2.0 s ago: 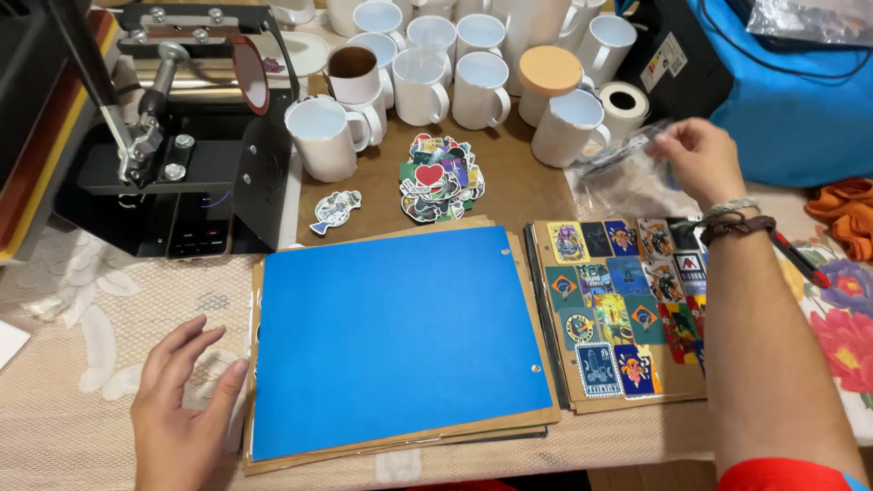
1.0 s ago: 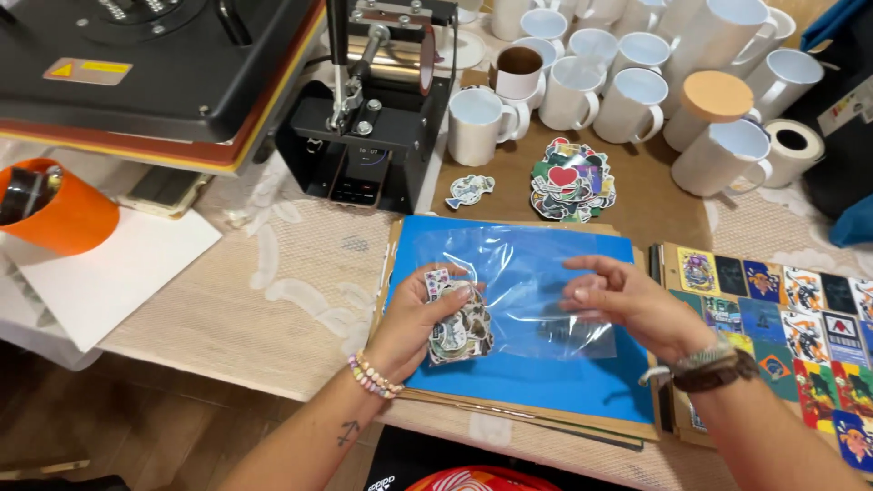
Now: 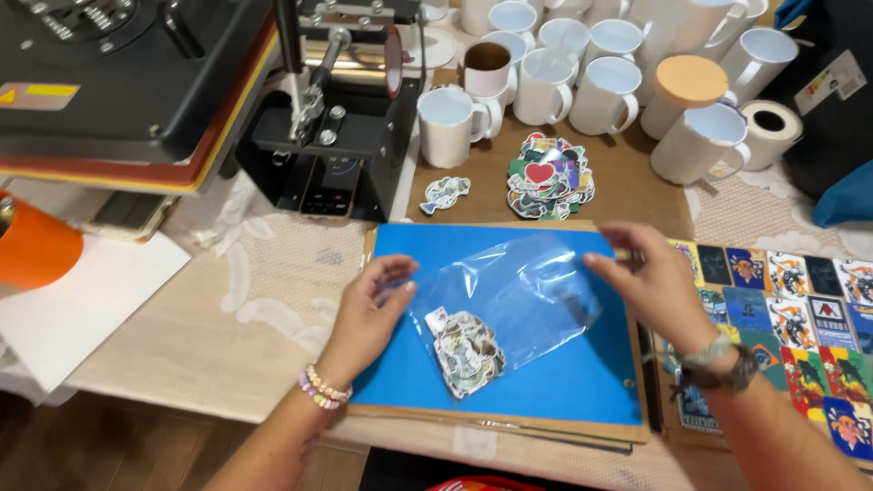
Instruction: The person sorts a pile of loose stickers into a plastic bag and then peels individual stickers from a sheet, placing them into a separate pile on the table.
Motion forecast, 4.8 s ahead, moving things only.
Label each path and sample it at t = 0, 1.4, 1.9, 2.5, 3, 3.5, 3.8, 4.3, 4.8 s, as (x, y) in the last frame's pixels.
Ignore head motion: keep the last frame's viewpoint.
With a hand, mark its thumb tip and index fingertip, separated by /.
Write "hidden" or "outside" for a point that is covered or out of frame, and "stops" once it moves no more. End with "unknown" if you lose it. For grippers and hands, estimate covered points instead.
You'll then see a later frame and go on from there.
pile of colorful loose stickers: (550, 176) (550, 172) (564, 153) (624, 214) (630, 215) (599, 229) (578, 254) (594, 240) (614, 226)
left hand: (414, 287)/(411, 258) (556, 203)/(530, 141) (558, 170)/(528, 124) (561, 275)/(564, 259) (576, 255)/(559, 245) (576, 239)/(551, 229) (571, 235)/(548, 224) (567, 261)/(561, 240) (560, 244)/(549, 235)
right hand: (579, 260)/(598, 229) (534, 179)/(551, 153) (556, 158)/(565, 148) (614, 211)/(627, 211) (618, 207)/(630, 208) (586, 225)/(595, 217) (573, 252)/(576, 240) (582, 238)/(592, 230) (608, 221)/(620, 220)

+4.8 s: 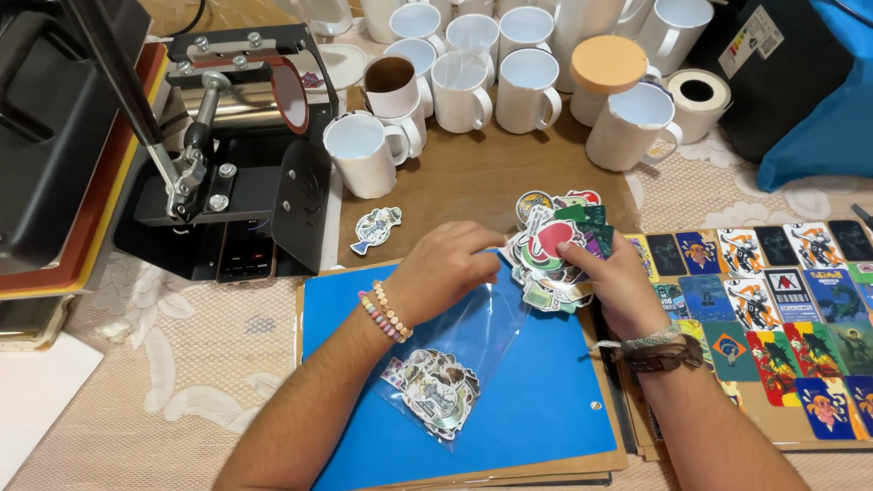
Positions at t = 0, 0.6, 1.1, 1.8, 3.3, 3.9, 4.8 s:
clear plastic bag with stickers: (453, 357) (475, 358) (456, 364) (452, 365) (457, 394) (468, 399) (469, 399)
pile of colorful loose stickers: (557, 248) (575, 230) (530, 272) (517, 282) (492, 364) (509, 370) (493, 378)
left hand: (502, 278)/(488, 271) (536, 300)/(513, 288) (524, 290)/(502, 277) (527, 291)/(505, 279) (525, 325)/(485, 296) (500, 305)/(486, 306) (508, 288)/(497, 294)
right hand: (550, 243)/(564, 236) (565, 226)/(595, 207) (527, 268)/(537, 247) (537, 259)/(521, 251) (517, 328)/(522, 335) (536, 331)/(526, 336) (512, 332)/(501, 328)

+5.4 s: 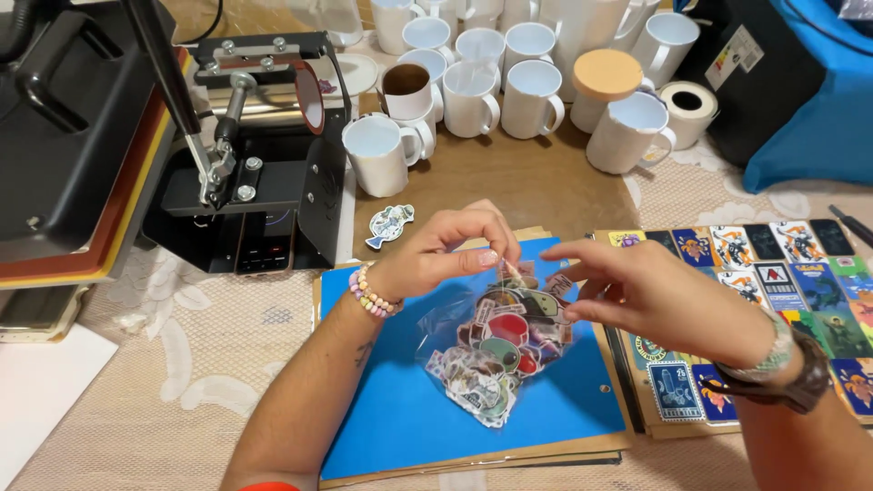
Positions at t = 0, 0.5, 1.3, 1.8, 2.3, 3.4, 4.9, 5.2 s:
clear plastic bag with stickers: (494, 341) (500, 269) (500, 170) (484, 177) (447, 186) (388, 220) stops
pile of colorful loose stickers: (510, 331) (501, 279) (498, 182) (482, 194) (449, 197) (404, 222) stops
brown album page with stickers: (757, 307) (757, 307) (757, 307) (757, 307) (757, 307) (754, 315) (703, 291) (483, 322)
purple BTS logo sticker: hidden hidden hidden hidden hidden hidden (745, 377) (546, 395)
left hand: (498, 256)/(503, 273) (472, 223)/(469, 227) (467, 133)/(449, 136) (443, 114)/(435, 114) (402, 134)/(391, 137) (335, 256)/(311, 273) (632, 284)/(634, 265) (385, 312)/(391, 274)
right hand: (568, 316)/(539, 264) (549, 257)/(552, 253) (561, 115)/(570, 118) (506, 97)/(510, 91) (483, 189)/(485, 155) (851, 356)/outside (596, 447)/(628, 418) unknown

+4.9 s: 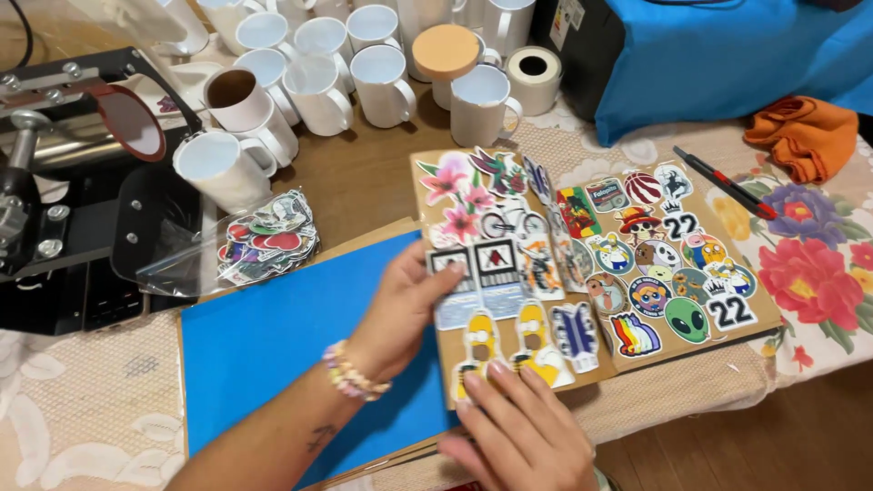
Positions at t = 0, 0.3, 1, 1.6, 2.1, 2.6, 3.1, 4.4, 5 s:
clear plastic bag with stickers: (245, 245) (245, 245) (245, 245) (237, 243) (262, 229) (239, 229) stops
brown album page with stickers: (502, 273) (336, 335) (355, 362) (359, 360) (347, 361) (335, 361) (344, 362) stops
teal robot sticker: hidden (473, 327) (424, 358) (424, 358) (424, 358) (424, 358) (431, 347) (377, 325) (374, 333)
teal robot sticker: hidden (435, 337) (363, 376) stops
purple BTS logo sticker: (584, 336) (405, 394) (333, 424) stops
left hand: (461, 271)/(466, 250) (211, 352)/(226, 306) (205, 390)/(178, 353) (195, 289)/(171, 298) (199, 222)/(201, 227) (351, 349)/(338, 301) (423, 416)/(421, 293) (390, 333)/(391, 341) (389, 323)/(398, 347)

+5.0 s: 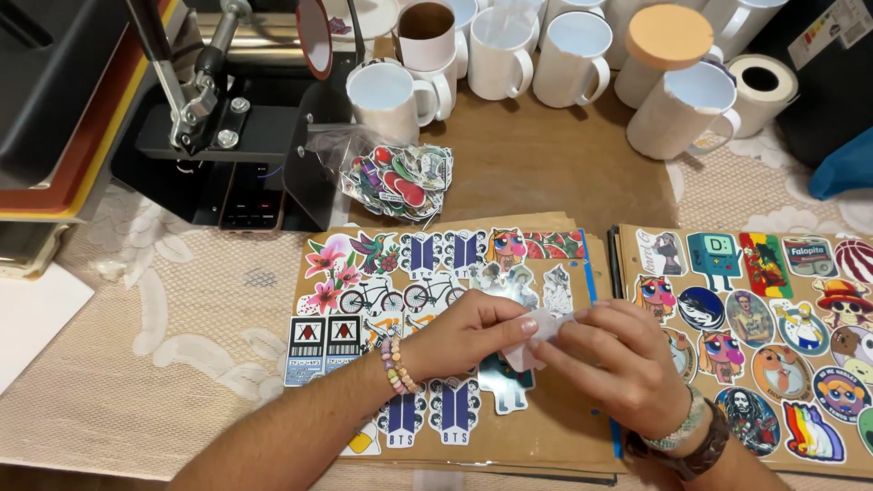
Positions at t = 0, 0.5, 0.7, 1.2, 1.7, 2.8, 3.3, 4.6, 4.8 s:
teal robot sticker: (535, 338) (535, 321) (534, 319) (521, 259) (556, 162) (546, 162) stops
teal robot sticker: (505, 382) (505, 382) (505, 382) (505, 382) (505, 382) (518, 397) (507, 352) stops
left hand: (534, 327)/(530, 356) (530, 336)/(541, 341) (531, 331)/(544, 335) (506, 269)/(513, 269) (520, 208)/(567, 154) (461, 417)/(500, 309) (490, 355)/(498, 329) (497, 368)/(494, 295) (499, 368)/(494, 292)
right hand: (559, 354)/(537, 345) (555, 329)/(550, 317) (562, 320)/(558, 320) (596, 326)/(633, 299) (530, 373)/(532, 314) (561, 431)/(548, 408) (526, 372)/(554, 358) (515, 364)/(519, 342) (518, 361)/(520, 347)

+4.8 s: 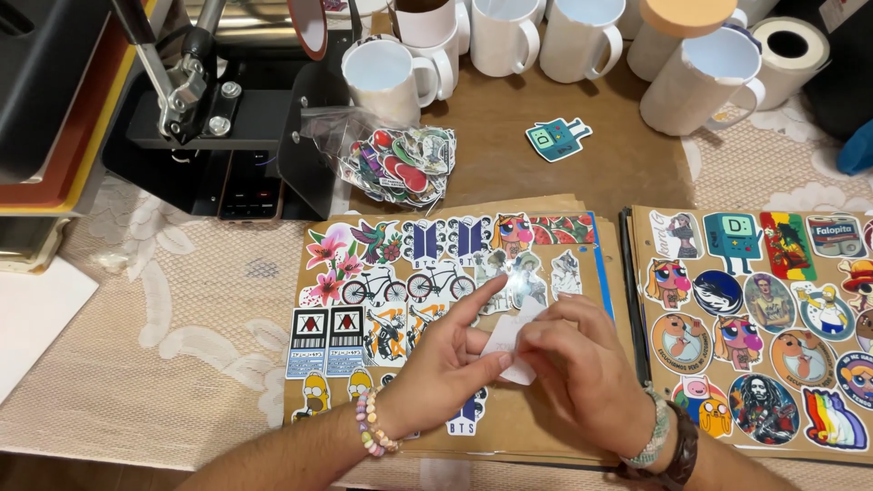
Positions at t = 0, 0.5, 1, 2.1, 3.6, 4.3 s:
teal robot sticker: (513, 341) (523, 345) (562, 144) stops
purple BTS logo sticker: (465, 411) (465, 411) (465, 411) (465, 411) (468, 428) (473, 337)
left hand: (509, 357)/(503, 279) (511, 359)/(507, 296) (548, 180)/(559, 144) (436, 446)/(466, 328) (421, 468)/(468, 339) (466, 335)/(487, 309)
right hand: (529, 350)/(531, 336) (586, 307)/(597, 278) (596, 304)/(631, 280) (667, 349)/(663, 338) (483, 431)/(495, 361) (492, 355)/(496, 332)

